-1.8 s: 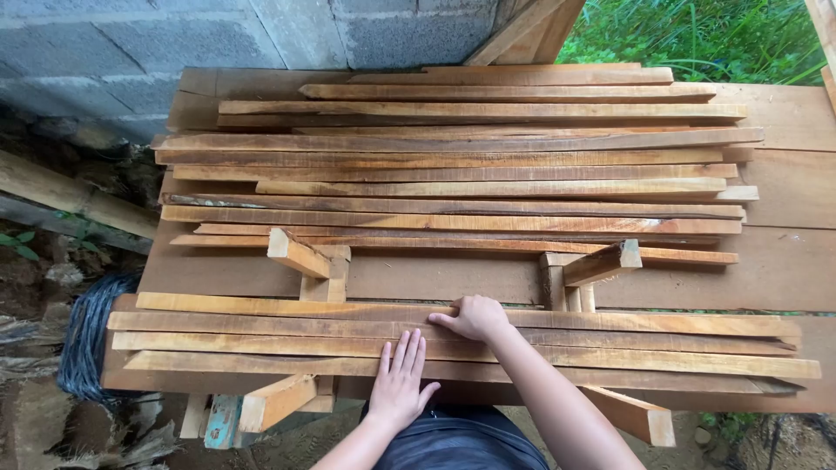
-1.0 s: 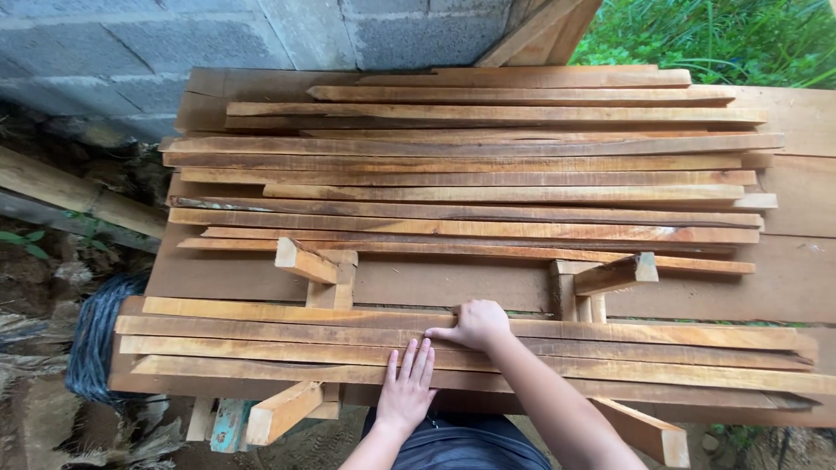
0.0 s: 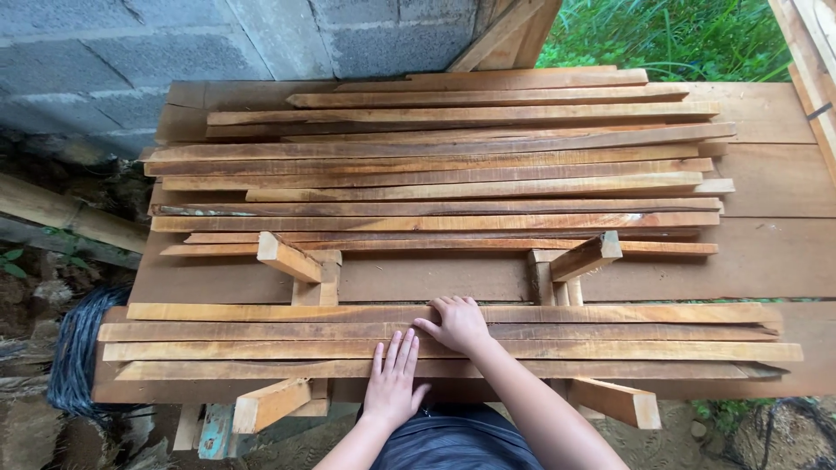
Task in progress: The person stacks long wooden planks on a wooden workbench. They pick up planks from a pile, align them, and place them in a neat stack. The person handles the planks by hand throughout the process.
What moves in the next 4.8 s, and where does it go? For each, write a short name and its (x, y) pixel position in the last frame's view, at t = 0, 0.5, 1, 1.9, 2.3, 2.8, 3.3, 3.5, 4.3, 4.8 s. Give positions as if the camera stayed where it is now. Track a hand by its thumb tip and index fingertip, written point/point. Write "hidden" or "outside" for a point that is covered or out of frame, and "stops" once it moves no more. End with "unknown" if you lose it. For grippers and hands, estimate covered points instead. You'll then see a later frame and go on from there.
pale plank with a slanted end: (461, 114) (461, 114) (461, 114) (449, 121) (446, 165) (450, 202) stops
plank with grey pointed tips: hidden hidden hidden hidden hidden hidden (441, 175) (444, 175) (435, 209) (440, 230)
long reddish-orange plank: hidden hidden hidden hidden hidden hidden hidden hidden (452, 210) (458, 227)
long bowed brown plank: (441, 145) (441, 145) (441, 145) (441, 145) (441, 145) (432, 154) (436, 161) (439, 162) (434, 216) (440, 238)
left hand: (428, 388)/(412, 338) (413, 307)/(397, 314) (404, 224)/(393, 223) (376, 140)/(369, 125) (360, 174)/(354, 162) (407, 184)/(389, 155) (405, 193)/(388, 167) (401, 192)/(392, 167) (386, 227)/(388, 201) (390, 245)/(388, 211)
right hand: (416, 322)/(434, 304) (442, 308)/(467, 317) (462, 201)/(478, 194) (495, 132)/(496, 115) (491, 175)/(490, 157) (473, 174)/(487, 143) (476, 181)/(493, 157) (477, 185)/(493, 170) (500, 213)/(492, 194) (492, 244)/(494, 218)

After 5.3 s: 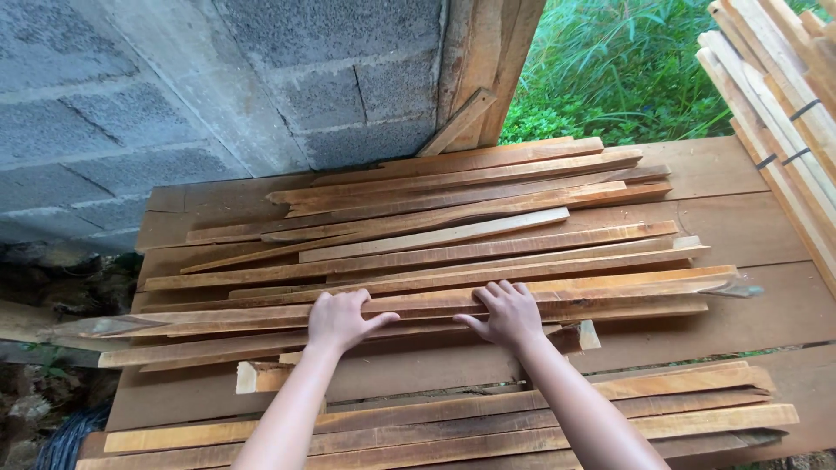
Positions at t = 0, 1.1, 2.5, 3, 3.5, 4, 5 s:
plank with grey pointed tips: (418, 307) outside outside outside outside outside (438, 469)
left hand: (399, 327)/(359, 316) outside outside/(382, 464) (439, 434)/(409, 389) (438, 437)/(407, 394) (437, 441)/(407, 388) (438, 444)/(406, 382)
right hand: (458, 319)/(480, 295) outside/(498, 465) outside/(473, 454) outside/(461, 462) outside outside/(456, 467) outside/(460, 461)

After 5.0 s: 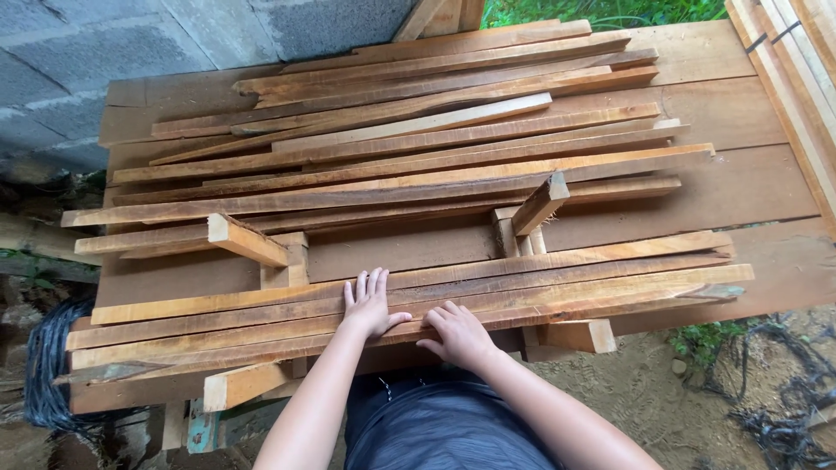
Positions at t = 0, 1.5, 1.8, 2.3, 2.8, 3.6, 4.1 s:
left hand: (411, 320)/(380, 269) (410, 355)/(390, 321) (404, 355)/(391, 322) stops
right hand: (421, 345)/(428, 325) (384, 298)/(419, 291) (382, 300)/(411, 292) (383, 305)/(410, 291) (377, 309)/(414, 286) (376, 287)/(413, 285) (375, 301)/(411, 289)

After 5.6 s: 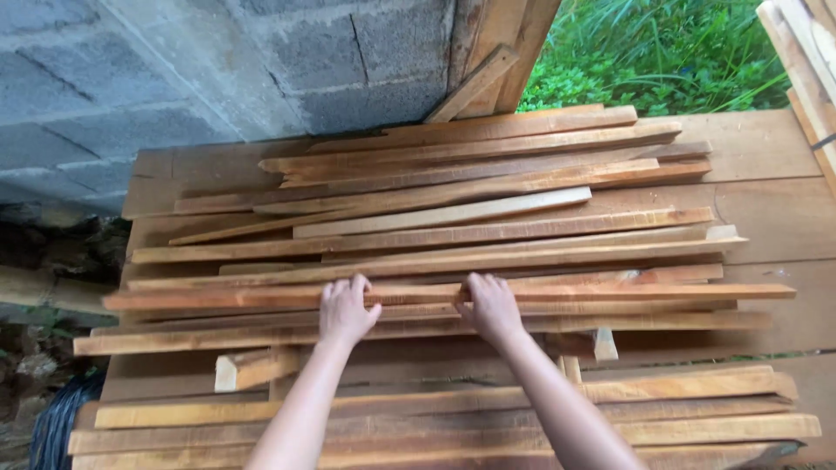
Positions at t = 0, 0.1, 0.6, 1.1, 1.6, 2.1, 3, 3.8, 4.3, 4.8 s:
long reddish-orange plank: (441, 294) (436, 295) (433, 430) (440, 450) (441, 461) (447, 453) (447, 454) (444, 452) (447, 442) (445, 435)
left hand: (378, 306)/(364, 287) (383, 307)/(363, 276) (408, 432)/(390, 389) (404, 453)/(391, 423) outside/(396, 435) outside/(400, 426) outside/(396, 429) outside/(392, 427) outside/(418, 420) outside/(418, 418)
right hand: (458, 309)/(470, 296) (460, 305)/(470, 287) (468, 430)/(488, 383) (453, 453)/(462, 420) (455, 463)/(462, 433) (457, 463)/(464, 431) (449, 463)/(460, 436) (437, 462)/(442, 435) (430, 418)/(448, 383) (425, 408)/(451, 391)

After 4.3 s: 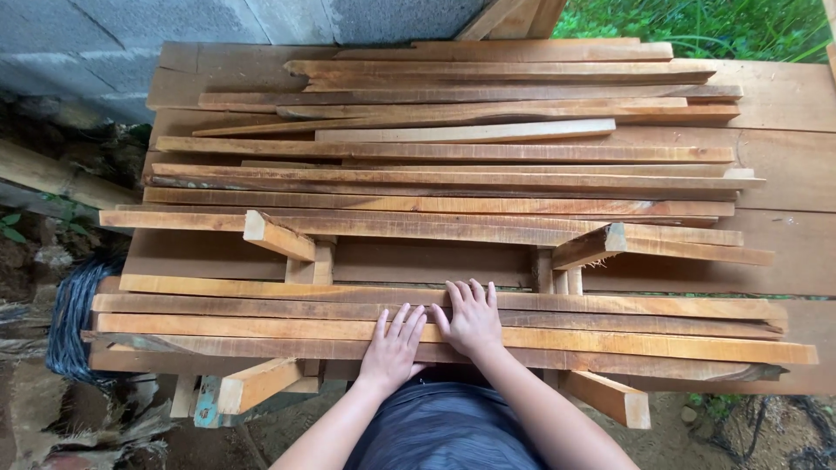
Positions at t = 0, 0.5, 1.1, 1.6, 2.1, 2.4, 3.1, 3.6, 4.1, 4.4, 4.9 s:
long bowed brown plank: (439, 231) (439, 231) (439, 231) (439, 231) (428, 227) (436, 189) (443, 124) stops
golden saw-marked plank: (421, 222) (421, 222) (421, 222) (421, 222) (421, 222) (421, 222) (423, 232) (442, 207) (436, 302) (436, 309) (432, 318)
left hand: (427, 370)/(421, 315) (423, 368)/(421, 316) (415, 365)/(420, 317) (440, 343)/(419, 310) (369, 232)/(376, 210) (373, 200)/(375, 175) (375, 240)/(376, 220) (393, 222)/(375, 185) (401, 314)/(390, 290) (402, 321)/(390, 297) (413, 331)/(391, 296)
right hand: (434, 310)/(453, 283) (430, 300)/(455, 294) (417, 311)/(452, 303) (428, 280)/(444, 270) (481, 244)/(474, 216) (474, 196)/(477, 182) (483, 238)/(484, 219) (490, 220)/(517, 186) (474, 318)/(490, 295) (475, 325)/(490, 304) (472, 331)/(488, 307)

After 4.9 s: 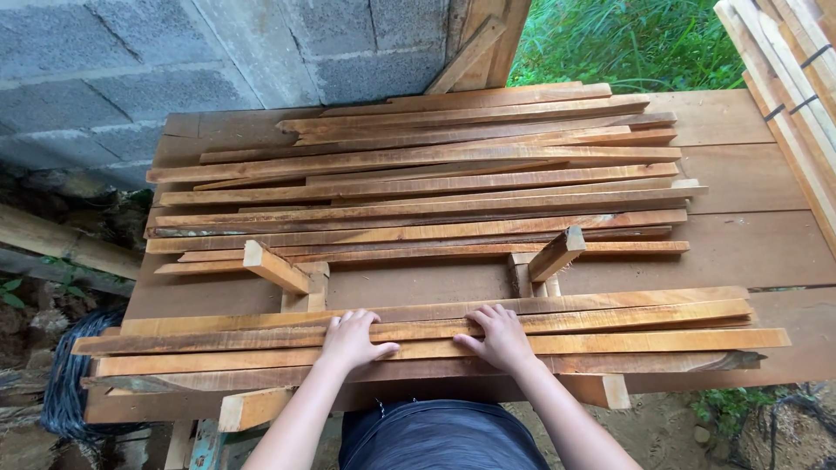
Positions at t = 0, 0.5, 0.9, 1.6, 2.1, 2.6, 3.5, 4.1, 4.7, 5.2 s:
left hand: (400, 344)/(377, 314) (432, 325)/(401, 305) (431, 319)/(403, 307) (429, 316)/(400, 307) (428, 332)/(399, 301) (423, 382)/(406, 317) (434, 382)/(407, 317) (431, 380)/(405, 317) (432, 378)/(407, 315) (406, 377)/(408, 313)
right hand: (456, 338)/(470, 314) (450, 334)/(461, 313) (442, 332)/(452, 312) (435, 331)/(445, 316) (437, 325)/(437, 318) (421, 306)/(444, 310) (402, 312)/(431, 316) (395, 314)/(427, 313) (399, 301)/(429, 313) (400, 309)/(436, 311)

